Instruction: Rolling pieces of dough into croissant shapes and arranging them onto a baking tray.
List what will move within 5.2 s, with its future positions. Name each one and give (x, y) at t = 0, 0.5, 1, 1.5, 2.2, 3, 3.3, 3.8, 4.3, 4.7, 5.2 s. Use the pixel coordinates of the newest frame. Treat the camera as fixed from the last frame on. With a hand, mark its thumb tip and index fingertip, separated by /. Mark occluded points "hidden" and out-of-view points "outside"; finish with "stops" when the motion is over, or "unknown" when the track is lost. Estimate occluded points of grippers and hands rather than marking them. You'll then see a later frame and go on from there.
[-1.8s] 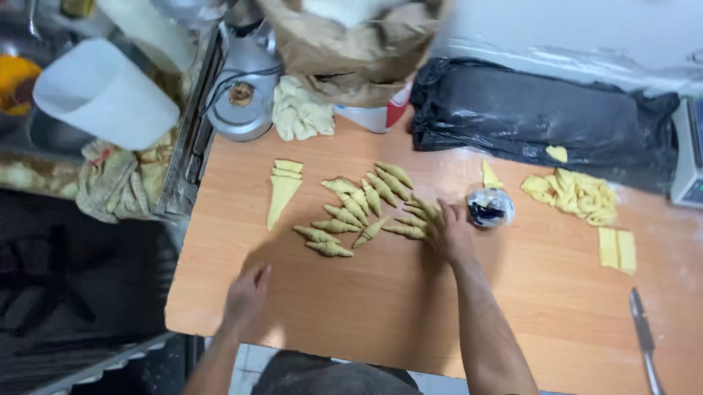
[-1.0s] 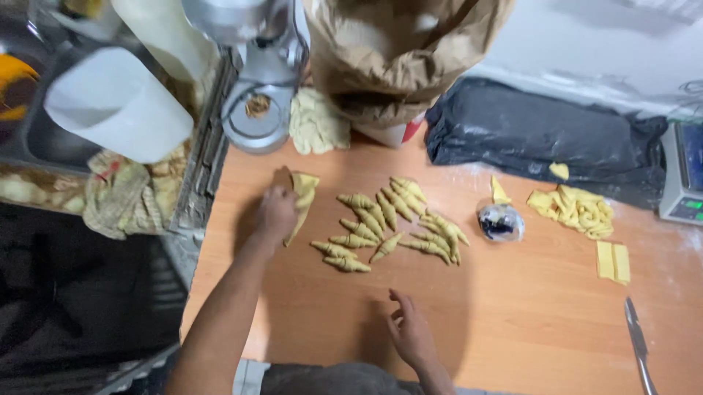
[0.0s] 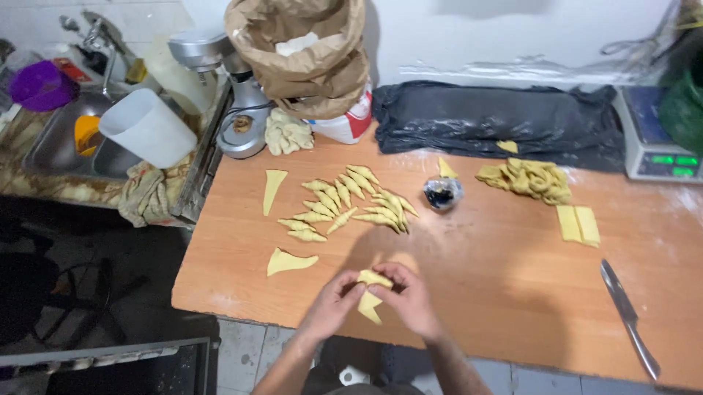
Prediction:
dough triangle rolled into a long croissant: (372, 294) (381, 280) (322, 362) (309, 356) (384, 394) (365, 286) (366, 284) (366, 308) (362, 291) (362, 311) (361, 313)
left hand: (363, 288)/(367, 286) (377, 287)/(373, 284) (323, 378)/(332, 343) (305, 312)/(298, 310) outside/(388, 370) (340, 327)/(347, 303) (365, 301)/(358, 266) (353, 341)/(360, 325) (352, 307)/(359, 296) (358, 340)/(359, 316) (354, 319)/(356, 308)
right hand: (374, 287)/(374, 272) (401, 275)/(392, 274) (359, 346)/(366, 333) (326, 373)/(327, 377) (374, 392)/(384, 348) (382, 328)/(377, 311) (358, 304)/(376, 276) (379, 340)/(374, 323) (365, 305)/(365, 290) (358, 347)/(364, 318) (367, 323)/(365, 310)

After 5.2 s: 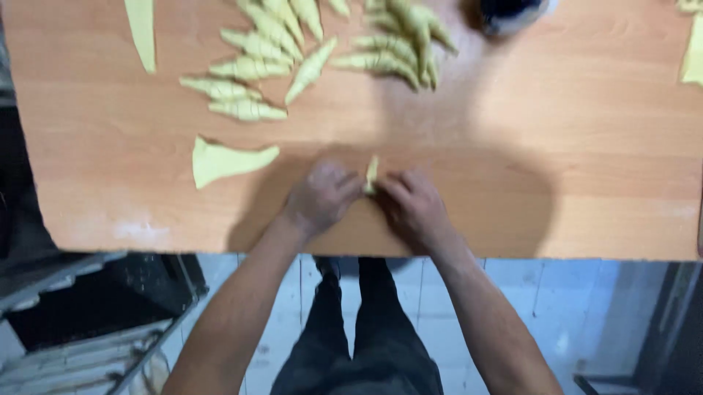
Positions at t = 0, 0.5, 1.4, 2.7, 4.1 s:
dough triangle rolled into a long croissant: (370, 183) (376, 177) (352, 176) (480, 71) (480, 71)
dough triangle rolled into a croissant: (226, 161) (226, 161) (226, 161) (262, 188) (300, 377)
left hand: (359, 190)/(363, 174) (374, 191)/(370, 136) (407, 181)/(388, 130) (248, 168)/(267, 155) (255, 370)/(271, 323)
right hand: (381, 200)/(379, 183) (371, 195)/(396, 148) (421, 150)/(450, 146) (305, 141)/(292, 123) (360, 329)/(377, 309)

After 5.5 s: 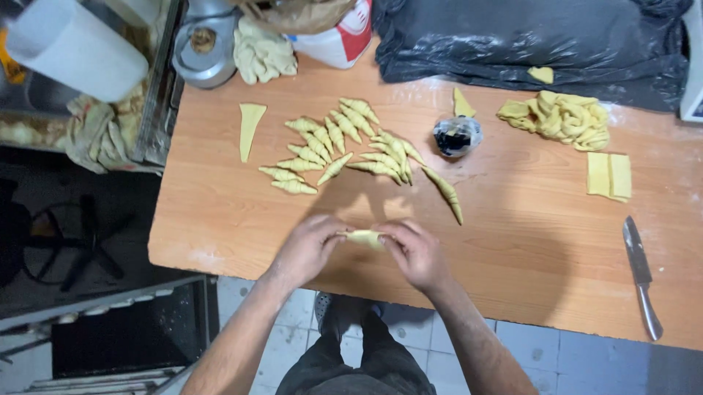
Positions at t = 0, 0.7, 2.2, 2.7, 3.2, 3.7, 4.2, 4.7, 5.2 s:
dough triangle rolled into a croissant: (364, 236) (356, 206) (348, 232) (348, 212) (349, 229) (351, 238) (351, 218) (355, 199) (416, 154)
dough triangle rolled into a croissant: (249, 126) (249, 126) (249, 126) (249, 126) (249, 126) (249, 126) (249, 126) (249, 126) (218, 83)
left hand: (344, 240)/(348, 231) (360, 239)/(349, 199) (335, 262)/(339, 239) (342, 230)/(339, 207) (349, 248)/(344, 217) (339, 244)/(348, 233) (379, 221)/(373, 192) (311, 210)/(311, 209) (239, 94)/(229, 61)
right hand: (384, 245)/(378, 232) (353, 237)/(366, 199) (356, 263)/(353, 240) (345, 227)/(351, 204) (344, 255)/(356, 221) (360, 241)/(357, 227) (387, 195)/(404, 187) (361, 210)/(368, 184) (389, 183)/(405, 162)

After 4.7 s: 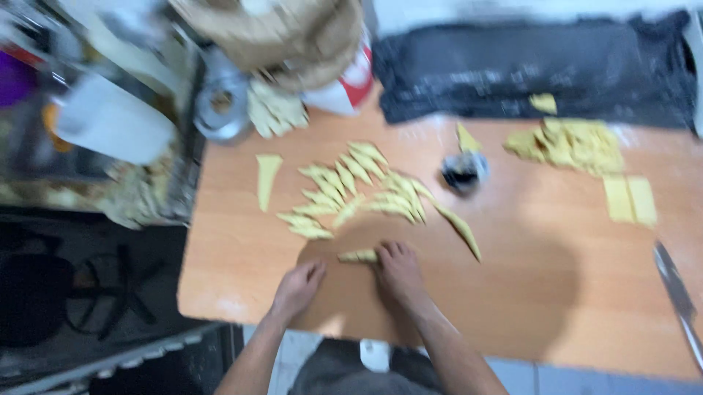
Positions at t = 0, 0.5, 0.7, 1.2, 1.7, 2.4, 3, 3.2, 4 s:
dough triangle rolled into a croissant: (362, 256) (416, 210) stops
dough triangle rolled into a croissant: (267, 178) (232, 154) (237, 154) (245, 218) (338, 323) outside outside outside (333, 249)
left hand: (321, 269)/(320, 266) (252, 158)/(243, 130) (255, 150)/(252, 152) (275, 217)/(283, 214) (306, 268)/(319, 262) (347, 386)/(357, 359) (263, 318)/(237, 330) (325, 388)/(316, 381) (329, 271)/(343, 263)
right hand: (369, 267)/(375, 242) (394, 239)/(409, 218) (342, 237)/(351, 216) (311, 226)/(310, 219) (407, 263)/(404, 251) (346, 362)/(358, 333) outside outside/(358, 392) (376, 276)/(372, 267)

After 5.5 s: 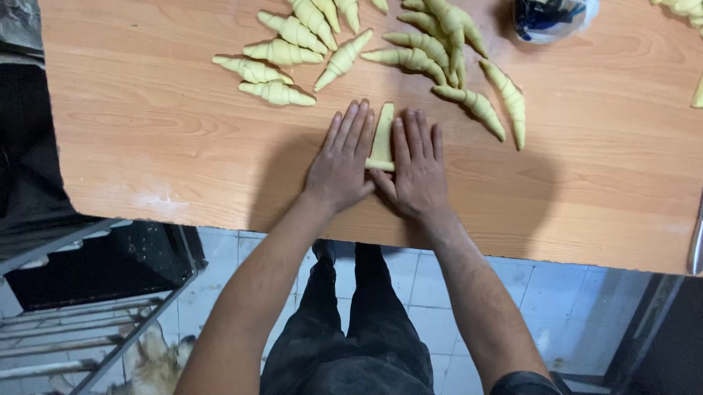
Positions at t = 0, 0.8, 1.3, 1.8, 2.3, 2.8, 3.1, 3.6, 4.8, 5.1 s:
dough triangle rolled into a croissant: (381, 151) (379, 167) (378, 200) (374, 180) (374, 209) (363, 151) (358, 160) (492, 103) hidden hidden
left hand: (377, 178)/(369, 121) (375, 187)/(361, 140) (357, 230)/(371, 210) (375, 190)/(376, 139) (364, 234)/(375, 210) (418, 133)/(396, 86) (380, 184)/(384, 156) (354, 262)/(342, 231) outside outside
right hand: (373, 177)/(401, 131) (366, 181)/(396, 133) (396, 226)/(389, 205) (378, 187)/(397, 153) (386, 213)/(405, 197) (435, 211)/(456, 210) (434, 283)/(439, 277) (496, 132)/(517, 108) (146, 326)/(144, 307) (122, 365)/(135, 308)

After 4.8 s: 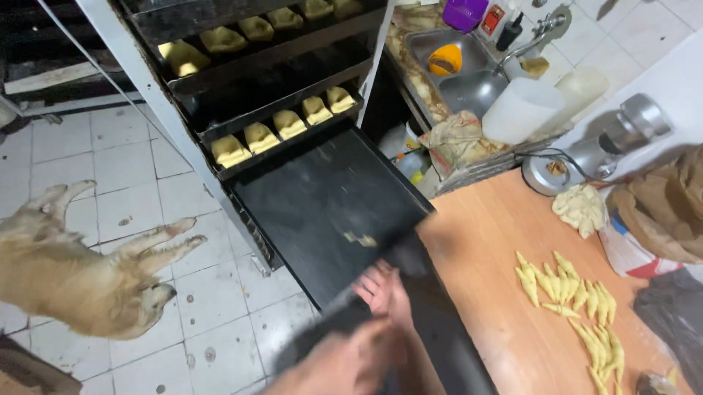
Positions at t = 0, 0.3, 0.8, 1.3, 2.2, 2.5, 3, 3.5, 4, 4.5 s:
plump rolled croissant: (528, 287) (528, 287) (528, 287) (528, 287) (528, 287) (528, 287) (532, 288) (499, 277) (501, 264) (504, 251)
empty black baking tray: (330, 208) (343, 235) (320, 161) hidden hidden hidden hidden hidden hidden hidden
black baking tray with folded pastries: (275, 115) (275, 115) (283, 114) (343, 212) outside outside (479, 374) stops
left hand: (371, 353)/(374, 328) (273, 290)/(279, 285) (285, 184)/(260, 151) (228, 260)/(246, 247) (378, 320)/(381, 330) (380, 327)/(380, 346) (355, 258)/(351, 264) (464, 277)/(477, 257) (487, 253)/(489, 258) (482, 231)/(492, 237)
right hand: (390, 278)/(378, 269) (402, 281)/(404, 270) (330, 255)/(328, 243) (442, 271)/(431, 262) outside outside (516, 301)/(532, 299) (477, 280)/(488, 286) (494, 291)/(490, 282) (494, 299)/(498, 293)

